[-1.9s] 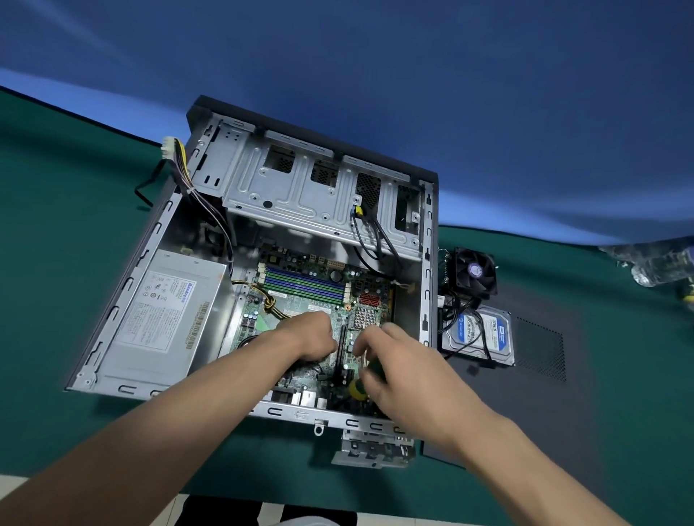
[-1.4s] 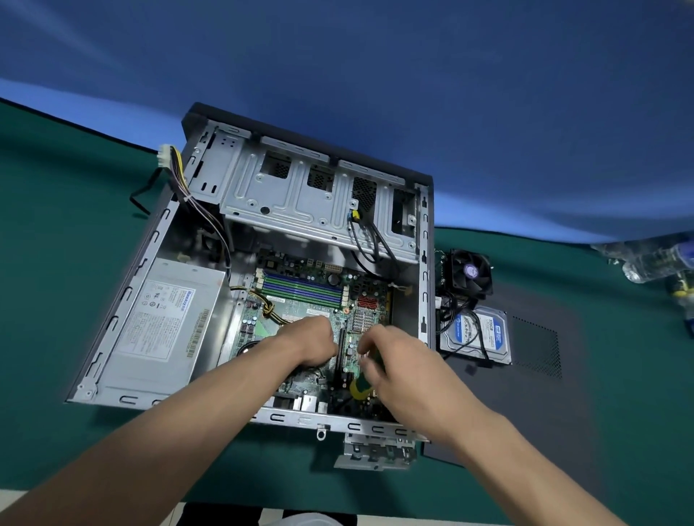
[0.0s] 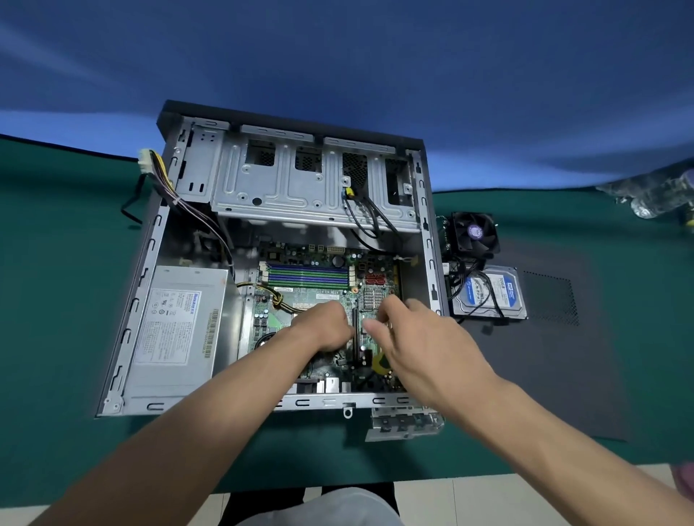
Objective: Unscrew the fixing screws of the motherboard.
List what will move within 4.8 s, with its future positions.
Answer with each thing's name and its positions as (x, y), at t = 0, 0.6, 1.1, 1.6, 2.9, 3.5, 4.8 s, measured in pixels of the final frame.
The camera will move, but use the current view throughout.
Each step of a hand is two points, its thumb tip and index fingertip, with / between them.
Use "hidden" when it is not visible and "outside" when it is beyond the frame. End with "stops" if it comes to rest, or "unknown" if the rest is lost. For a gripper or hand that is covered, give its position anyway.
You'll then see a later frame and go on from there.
yellow and green screwdriver: (380, 364) (381, 368) (388, 366) (389, 361) (399, 357) (398, 353) (428, 340)
left hand: (350, 328)/(340, 337) (347, 327)/(342, 336) (345, 336)/(344, 342) (363, 375)/(370, 374) (362, 384)/(366, 379) (359, 372)/(357, 368) (337, 314)/(342, 311)
right hand: (363, 321)/(380, 312) (380, 331)/(375, 310) (386, 331)/(377, 319) (386, 330)/(378, 315) (408, 342)/(394, 322) (383, 352)/(379, 333) (433, 349)/(448, 333)

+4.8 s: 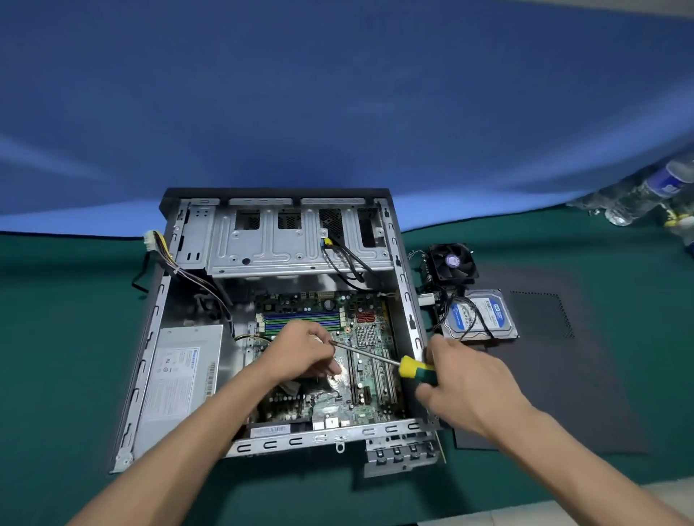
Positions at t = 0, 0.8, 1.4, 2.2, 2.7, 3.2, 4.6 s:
yellow and green screwdriver: (409, 368) (468, 335) (481, 329) (470, 345) (420, 341) (434, 342) (401, 372)
small silver screw: (331, 343) (432, 350) (450, 337) (444, 358) (424, 344) (424, 344) hidden
left hand: (328, 353)/(332, 350) (431, 347)/(431, 347) (453, 337)/(453, 328) (439, 348)/(453, 345) (428, 318)/(434, 329) (426, 327)/(434, 332) (363, 358)/(372, 362)
right hand: (414, 376)/(427, 358) (428, 339)/(425, 351) (446, 335)/(450, 340) (438, 358)/(448, 362) (415, 345)/(418, 355) (426, 347)/(425, 350) (398, 340)/(406, 341)

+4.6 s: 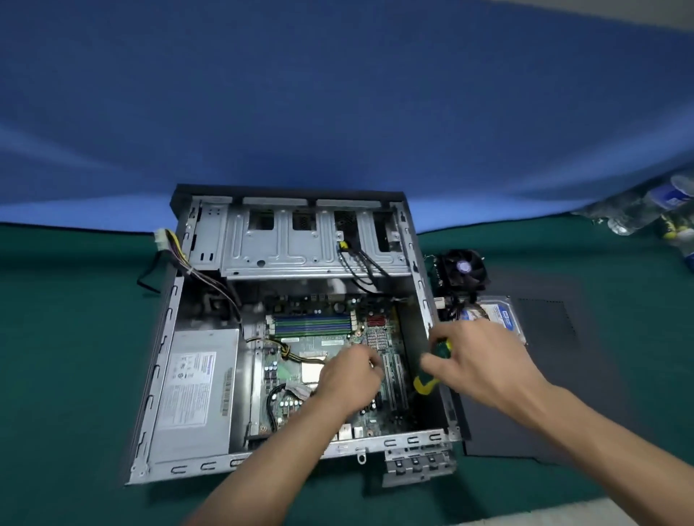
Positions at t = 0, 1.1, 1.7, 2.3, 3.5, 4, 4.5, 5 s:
yellow and green screwdriver: (424, 383) (414, 401) (415, 410) (412, 406) (411, 411) (410, 407) (412, 405) (408, 402)
left hand: (377, 364)/(386, 368) (371, 387)/(380, 396) (364, 386)/(372, 394) (368, 386)/(375, 394) (367, 386)/(375, 394) (367, 388)/(375, 398) (383, 414)/(388, 415) (389, 409)/(381, 413)
right hand: (421, 350)/(429, 351) (405, 362)/(427, 370) (403, 373)/(436, 381) (408, 384)/(413, 371) (403, 373)/(405, 365) (393, 378)/(406, 367) (401, 377)/(409, 367) (399, 375)/(400, 375)

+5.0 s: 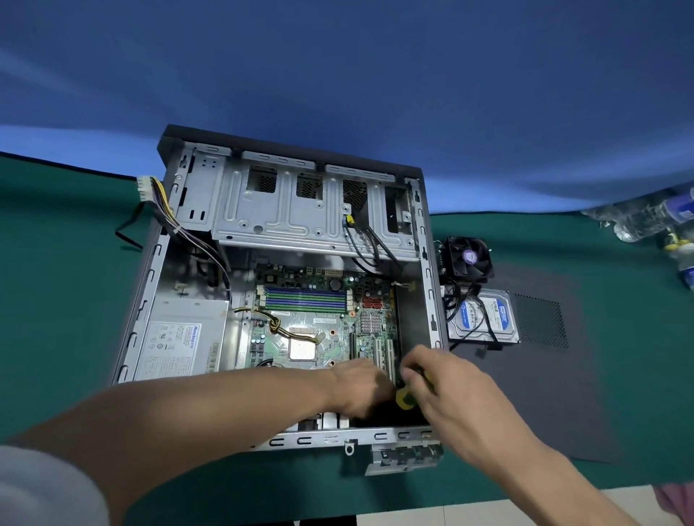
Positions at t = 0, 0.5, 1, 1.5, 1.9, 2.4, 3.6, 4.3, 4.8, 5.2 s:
yellow and green screwdriver: (406, 398) (408, 397) (421, 381) (451, 373) (510, 372) (524, 343) (431, 340) (455, 349) (467, 334) (405, 305)
small silver screw: hidden hidden hidden hidden (474, 353) (499, 337) hidden hidden hidden hidden
left hand: (375, 394)/(368, 397) (368, 418)/(381, 396) (374, 376)/(369, 370) (389, 325)/(397, 333) (471, 347)/(477, 361) (496, 332)/(503, 345) (437, 321)/(458, 331) (453, 316)/(457, 311) (417, 298)/(401, 285) (343, 291)/(344, 274)
right hand: (398, 369)/(399, 369) (398, 370)/(411, 362) (432, 377)/(438, 355) (445, 383)/(460, 387) (474, 363)/(482, 369) (490, 339)/(502, 346) (425, 338)/(426, 343) (438, 348)/(444, 357) (477, 344)/(477, 351) (421, 305)/(443, 307)

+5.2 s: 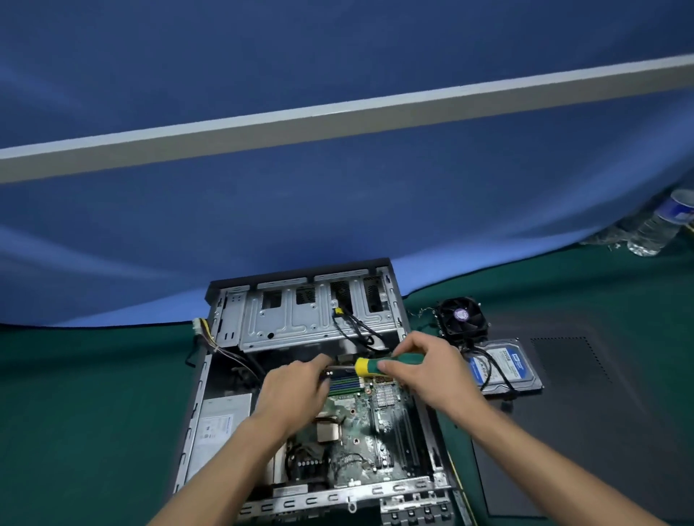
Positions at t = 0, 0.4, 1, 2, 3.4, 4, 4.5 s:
yellow and green screwdriver: (363, 367) (326, 371) (285, 384) (267, 386) (265, 375) (263, 377) (261, 379)
left hand: (329, 367)/(331, 354) (272, 383)/(271, 393) (269, 386)/(272, 383) (266, 391)/(273, 382) (261, 386)/(265, 386) (265, 383)/(267, 383) (261, 387)/(268, 382)
right hand: (375, 363)/(395, 362) (333, 363)/(347, 362) (290, 371)/(304, 369) (256, 347)/(285, 356) (258, 365)/(262, 345) (247, 356)/(259, 347) (247, 350)/(263, 345)

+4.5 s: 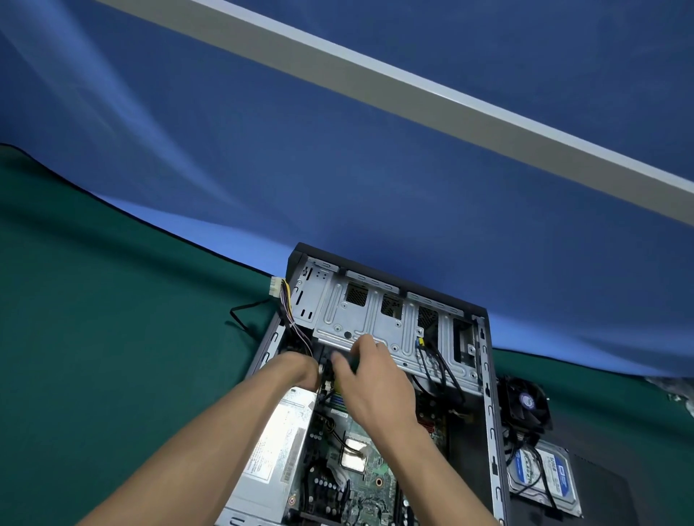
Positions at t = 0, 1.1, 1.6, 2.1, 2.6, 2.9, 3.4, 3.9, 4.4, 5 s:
yellow and green screwdriver: (340, 387) (345, 388) (345, 391) (353, 398) (354, 392) (363, 391) (390, 398) (409, 405) (403, 418) (405, 429)
left hand: (304, 378)/(305, 371) (311, 385)/(308, 384) (306, 389)/(304, 389) (309, 388)/(314, 383) (309, 392)/(313, 389) (314, 393)/(307, 388) (318, 385)/(318, 382) (322, 390)/(326, 384) (320, 396)/(320, 387) (344, 393)/(341, 394)
right hand: (339, 349)/(351, 348) (346, 357)/(357, 356) (345, 361)/(356, 358) (359, 372)/(370, 362) (360, 369)/(372, 367) (369, 371)/(377, 366) (399, 383)/(400, 374) (416, 398)/(417, 389) (415, 420)/(412, 397) (413, 433)/(423, 408)

